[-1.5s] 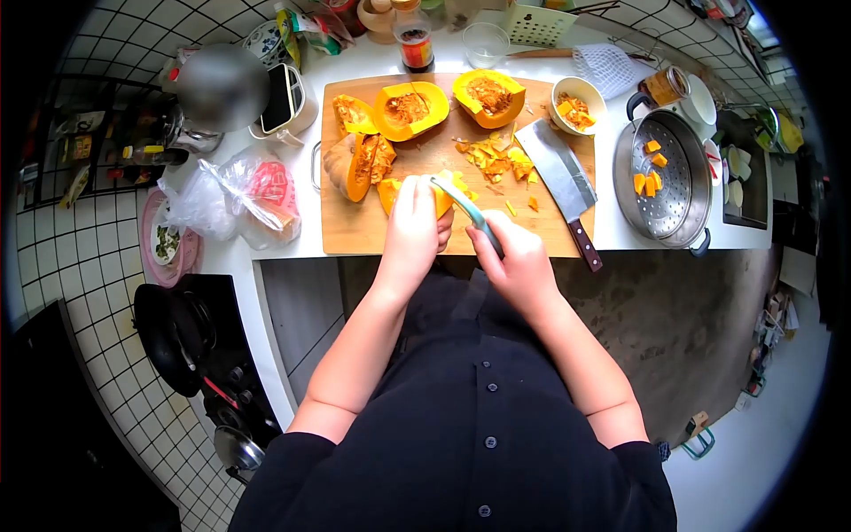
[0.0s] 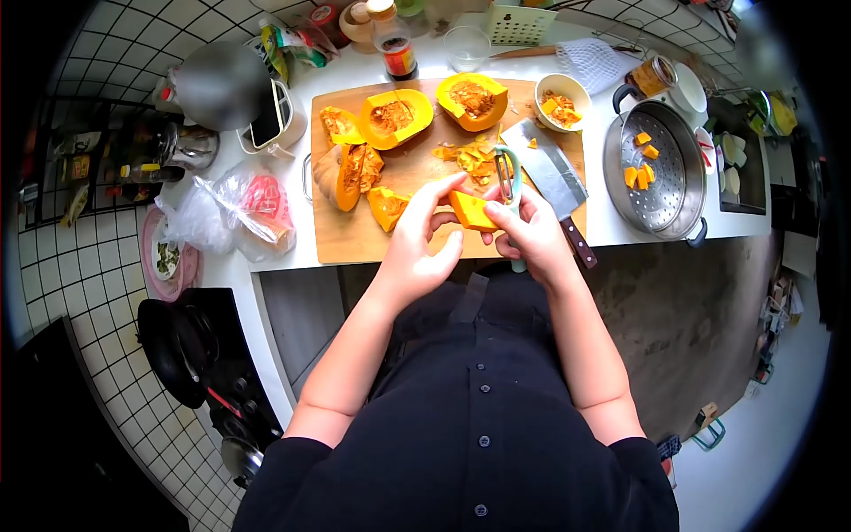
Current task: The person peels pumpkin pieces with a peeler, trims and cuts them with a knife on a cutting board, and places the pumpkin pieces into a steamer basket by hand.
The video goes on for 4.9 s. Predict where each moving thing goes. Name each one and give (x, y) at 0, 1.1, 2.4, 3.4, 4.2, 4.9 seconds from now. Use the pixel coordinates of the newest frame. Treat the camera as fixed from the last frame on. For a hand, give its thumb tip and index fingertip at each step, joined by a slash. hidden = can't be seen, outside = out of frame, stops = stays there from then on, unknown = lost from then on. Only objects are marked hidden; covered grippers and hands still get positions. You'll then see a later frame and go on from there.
teal vegetable peeler: (511, 199) (595, 174) (494, 181) (486, 185) (482, 191) (499, 167)
small peeled pumpkin piece: (472, 210) hidden (459, 193) (448, 177) (454, 176) (483, 182)
left hand: (464, 234)/(463, 180) (420, 221)/(414, 219) (468, 200)/(464, 180) (436, 171)/(439, 163) (438, 161)/(446, 166) (461, 170)/(471, 168)
right hand: (488, 204)/(489, 199) (589, 179)/(596, 176) (472, 185)/(469, 183) (490, 206)/(481, 215) (483, 213)/(491, 210) (504, 195)/(508, 201)

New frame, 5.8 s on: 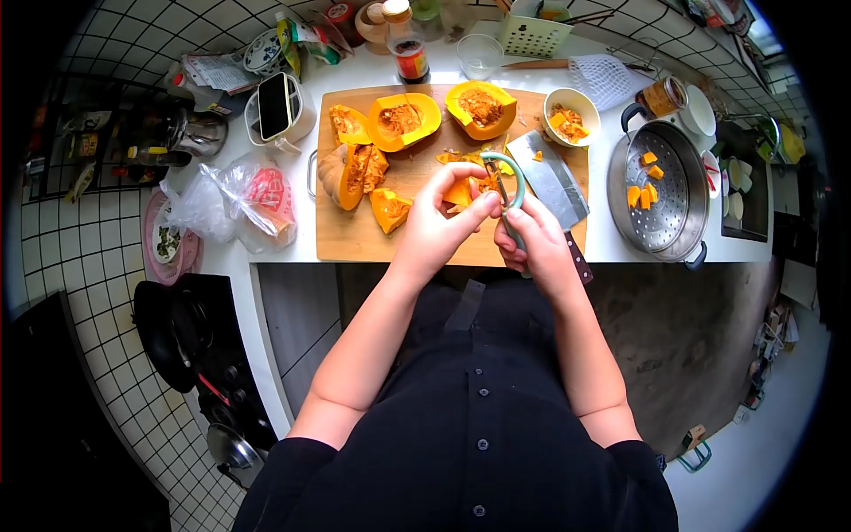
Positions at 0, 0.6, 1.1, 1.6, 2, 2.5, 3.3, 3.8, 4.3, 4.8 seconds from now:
teal vegetable peeler: (511, 206) (513, 219) (510, 227) (510, 228) (515, 215) (519, 202) (510, 200) (487, 201) (492, 193) (499, 170)
small peeled pumpkin piece: (460, 193) (448, 200) (470, 207) (453, 196) (438, 183) (442, 181) (444, 187) (447, 196) (461, 211) (460, 196)
left hand: (487, 194)/(483, 178) (473, 194)/(472, 190) (493, 211)/(492, 200) (479, 194)/(475, 191) (451, 200)/(442, 176) (454, 182)/(443, 164) (448, 187)/(448, 180) (436, 193)/(446, 202) (456, 208)/(456, 198) (462, 214)/(460, 183)
right hand: (507, 207)/(494, 213) (517, 211)/(505, 217) (512, 217)/(507, 225) (520, 216)/(508, 226) (519, 203)/(502, 215) (521, 197)/(507, 215) (504, 205)/(501, 224) (490, 223)/(489, 227) (483, 221)/(485, 206) (486, 198)/(484, 194)

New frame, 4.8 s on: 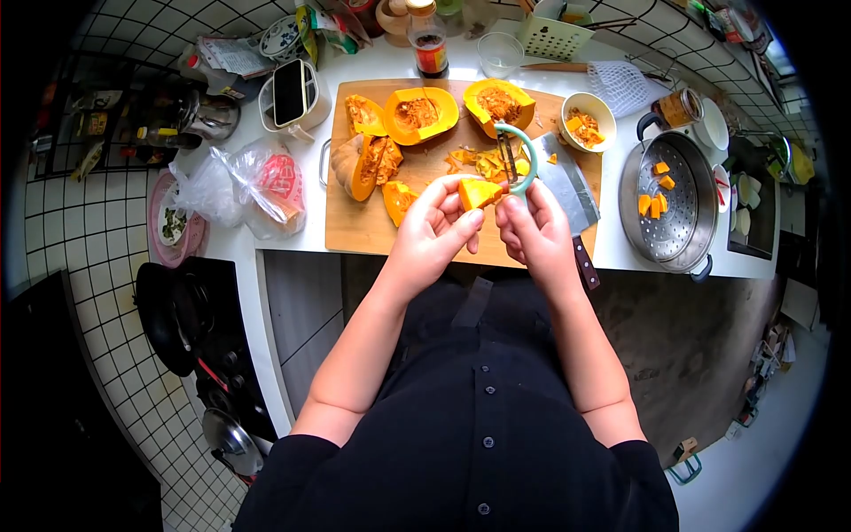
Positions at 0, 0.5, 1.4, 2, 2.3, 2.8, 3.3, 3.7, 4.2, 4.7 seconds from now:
teal vegetable peeler: (519, 170) (491, 198) (567, 141) (590, 145) (607, 164) (619, 152) (610, 138) (617, 132) (575, 142) (525, 202)
small peeled pumpkin piece: (479, 194) (461, 192) hidden hidden hidden hidden hidden hidden hidden hidden
left hand: (480, 213)/(479, 181) (472, 211)/(465, 171) (451, 182)/(494, 227) (532, 170)/(523, 165) (604, 152)/(592, 142) (610, 144)/(605, 143) (596, 114)/(586, 115) (555, 140)/(551, 128) (419, 212)/(401, 182) (394, 209)/(392, 201)
right hand: (505, 198)/(503, 194) (494, 223)/(501, 223) (547, 160)/(551, 165) (581, 164)/(571, 159) (598, 180)/(599, 164) (614, 167)/(617, 154) (608, 155)/(612, 145) (613, 149)/(619, 133) (579, 161)/(581, 140) (526, 221)/(530, 209)

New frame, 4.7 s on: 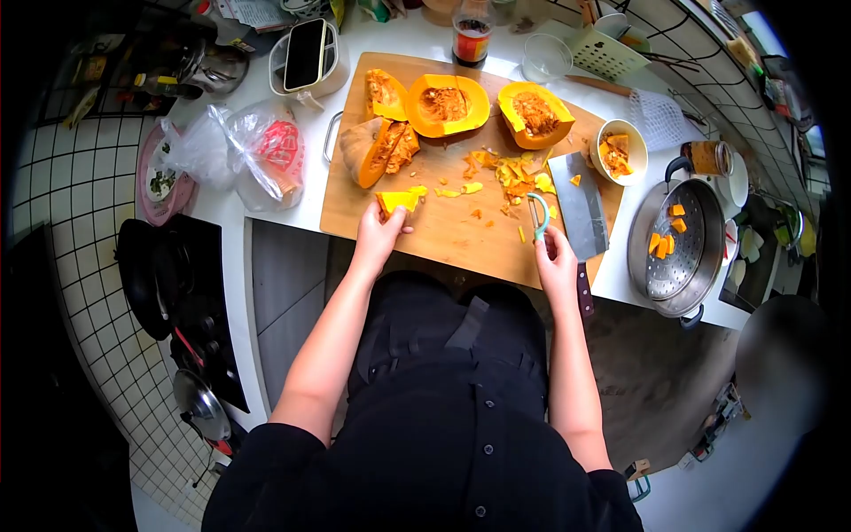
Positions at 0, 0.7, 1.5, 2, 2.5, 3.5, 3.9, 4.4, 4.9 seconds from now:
teal vegetable peeler: (540, 221) (553, 221) (551, 189) (550, 200) stops
cleaver with dark wooden handle: (581, 215) (581, 215) (581, 215) (581, 214) (600, 240) (445, 213) (442, 206) (437, 196) (460, 204)
pumpkin wedge with pulp: (398, 203) (420, 210) (434, 212) (437, 211) (441, 211) (435, 212) (435, 211) (431, 209) (416, 202)
left hand: (402, 205)/(400, 194) (423, 218)/(416, 207) (414, 227)/(405, 204) (420, 211)/(412, 197) (424, 210)/(416, 195) (423, 208)/(416, 199) (425, 210)/(417, 200) (423, 210)/(414, 197) (404, 205)/(397, 199)
right hand: (538, 241)/(543, 228) (543, 240)/(553, 229) (548, 204)/(555, 194) (575, 274)/(591, 256) (589, 297)/(594, 304) (457, 274)/(454, 306) (449, 263)/(453, 297) (443, 249)/(445, 283) (467, 264)/(472, 292)

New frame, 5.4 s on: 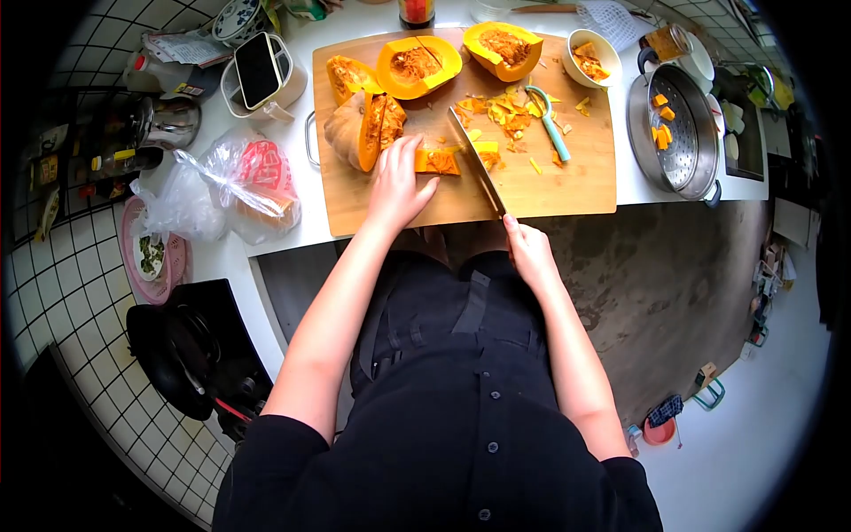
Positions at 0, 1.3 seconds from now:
cleaver with dark wooden handle: (477, 164) (448, 154)
left hand: (434, 178)/(420, 143) (432, 183)/(423, 180)
right hand: (507, 217)/(517, 247) (474, 219)/(473, 251)

